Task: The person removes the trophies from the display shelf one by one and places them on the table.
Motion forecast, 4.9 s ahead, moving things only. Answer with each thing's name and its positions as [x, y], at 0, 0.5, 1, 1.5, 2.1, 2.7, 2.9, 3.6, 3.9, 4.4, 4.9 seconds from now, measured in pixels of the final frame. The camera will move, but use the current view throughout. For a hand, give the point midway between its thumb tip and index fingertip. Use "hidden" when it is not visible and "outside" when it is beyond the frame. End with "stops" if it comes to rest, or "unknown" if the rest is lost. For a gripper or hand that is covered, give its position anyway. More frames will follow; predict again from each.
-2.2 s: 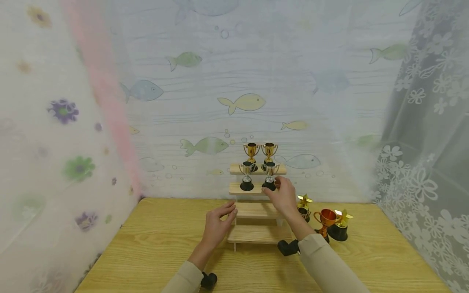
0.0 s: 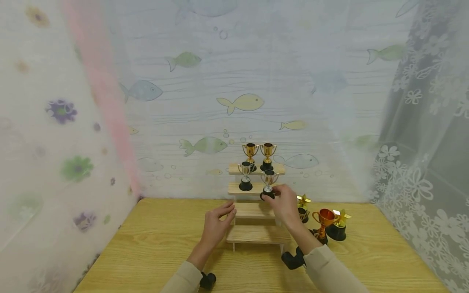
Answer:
small silver trophy cup: [269, 185] [266, 192] [264, 199] [261, 207] [255, 217] [247, 231] [247, 236] [240, 249] [237, 256] [234, 262] [234, 263]
right hand: [263, 193] [260, 201] [258, 208] [256, 216] [252, 225] [244, 240] [242, 245] [236, 257] [235, 264] [232, 272] [232, 272]

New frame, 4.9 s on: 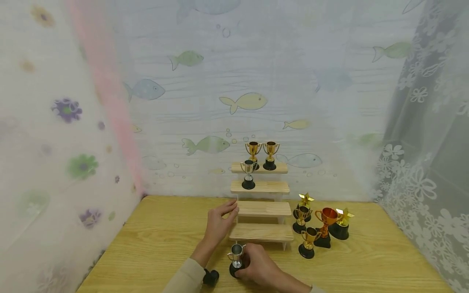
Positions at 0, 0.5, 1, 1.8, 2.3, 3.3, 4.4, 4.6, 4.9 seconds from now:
right hand: [234, 269] [237, 267] [251, 250] [257, 217] [255, 203] [249, 186] [245, 182] stops

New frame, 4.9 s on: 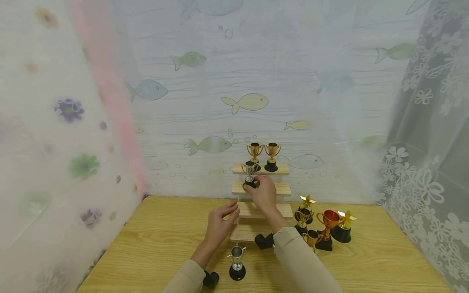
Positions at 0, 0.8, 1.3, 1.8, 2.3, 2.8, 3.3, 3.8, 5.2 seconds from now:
small silver trophy cup: [250, 175] [251, 177] [253, 179] [257, 183] [261, 189] [263, 196] [263, 204] [264, 208] [261, 234]
right hand: [246, 183] [247, 184] [248, 187] [252, 191] [255, 198] [257, 205] [258, 213] [259, 218] [257, 244]

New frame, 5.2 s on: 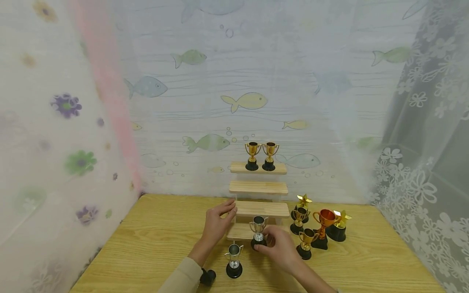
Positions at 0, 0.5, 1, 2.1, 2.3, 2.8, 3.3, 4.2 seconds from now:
small silver trophy cup: [259, 233] [257, 240] [257, 250] [258, 259] stops
right hand: [254, 243] [254, 250] [253, 259] [259, 267] [263, 260] [266, 239] [269, 197] [271, 162]

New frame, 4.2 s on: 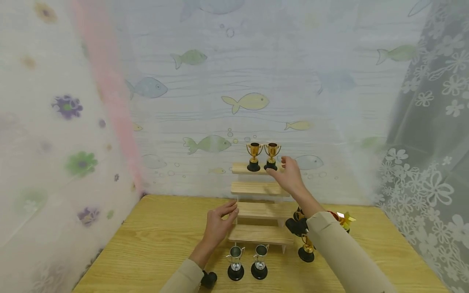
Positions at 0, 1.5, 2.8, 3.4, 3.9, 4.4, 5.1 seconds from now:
small gold trophy cup: [272, 157] [272, 157] [275, 161] [274, 168] [275, 174] [275, 182] [276, 197]
right hand: [272, 162] [267, 164] [271, 170] [271, 177] [269, 186] [269, 193] [272, 206]

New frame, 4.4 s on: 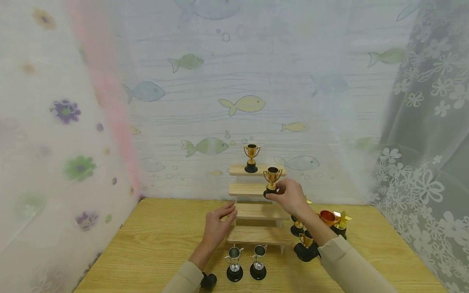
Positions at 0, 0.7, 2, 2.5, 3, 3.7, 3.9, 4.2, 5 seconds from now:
small gold trophy cup: [272, 182] [273, 197] [276, 220] [278, 223] [279, 229] [279, 235] [280, 238] [279, 240] [278, 249]
right hand: [267, 193] [270, 206] [272, 230] [274, 234] [275, 240] [276, 246] [276, 248] [276, 250] [274, 260]

